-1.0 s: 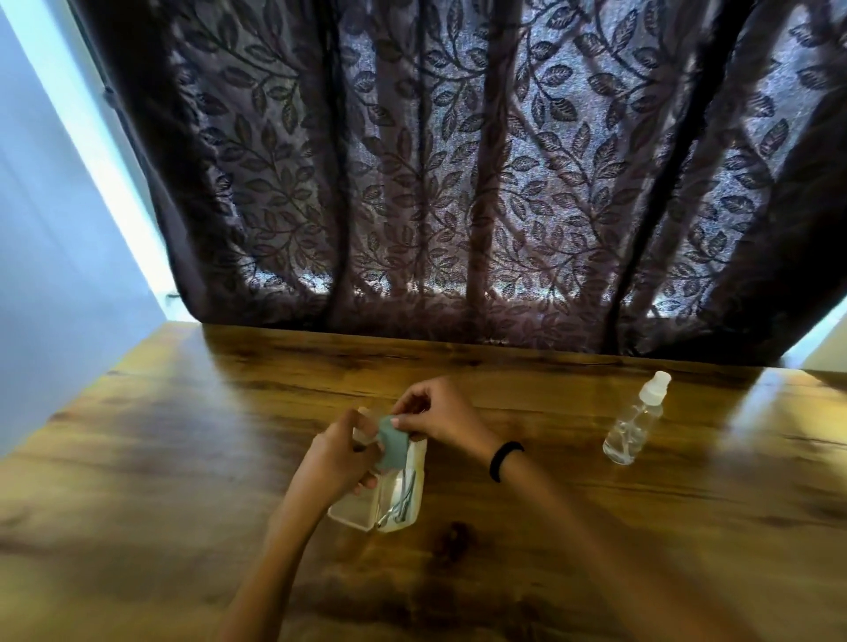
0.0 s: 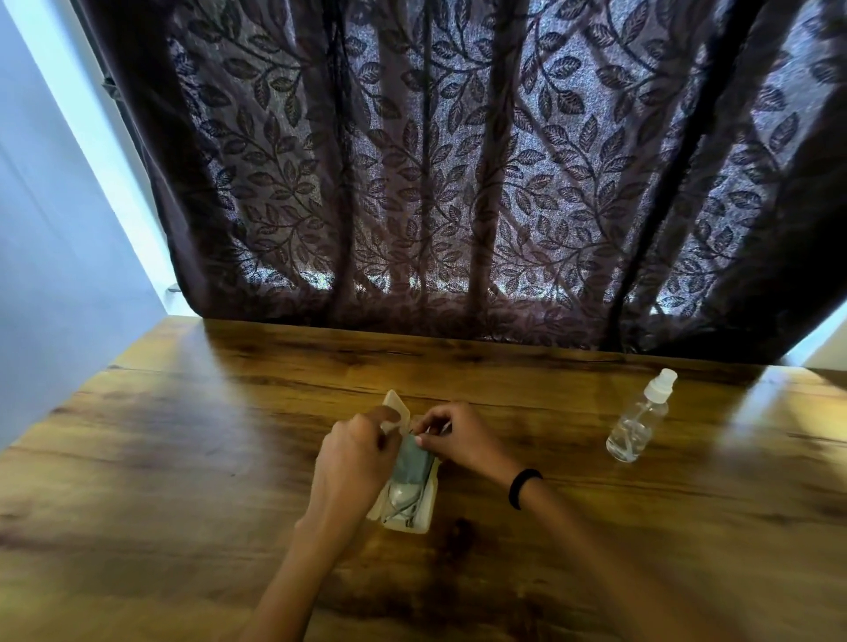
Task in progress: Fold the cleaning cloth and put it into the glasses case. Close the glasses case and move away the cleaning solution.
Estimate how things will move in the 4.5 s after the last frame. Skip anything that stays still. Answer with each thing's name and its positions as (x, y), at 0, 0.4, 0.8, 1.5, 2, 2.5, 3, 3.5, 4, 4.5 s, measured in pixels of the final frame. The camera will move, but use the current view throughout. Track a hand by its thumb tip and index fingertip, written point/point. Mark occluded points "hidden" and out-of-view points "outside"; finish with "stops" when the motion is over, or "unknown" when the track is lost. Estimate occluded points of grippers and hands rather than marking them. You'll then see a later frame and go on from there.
translucent plastic glasses case: (405, 482) (407, 473) (413, 475) (421, 471) (423, 431) (426, 424) (422, 423) (414, 422) stops
clear spray bottle with white cap: (639, 418) (639, 418) (639, 418) (639, 418) (639, 418) (639, 418) (639, 418) (639, 418) (643, 420) (556, 380)
left hand: (399, 427)/(399, 408) (374, 417)/(391, 412) (412, 432)/(408, 413) (456, 454)/(419, 405) (445, 424)/(418, 385) (447, 414)/(419, 377) (442, 408)/(418, 377) (504, 395)/(486, 355) (649, 432)/(628, 398) (561, 389)/(546, 371)
right hand: (412, 435)/(411, 432) (433, 426)/(442, 410) (452, 429)/(447, 419) (434, 429)/(441, 427) (433, 398)/(435, 403) (438, 392)/(439, 400) (448, 393)/(447, 401) (538, 363)/(541, 358) (661, 371)/(667, 365) (567, 336)/(568, 330)

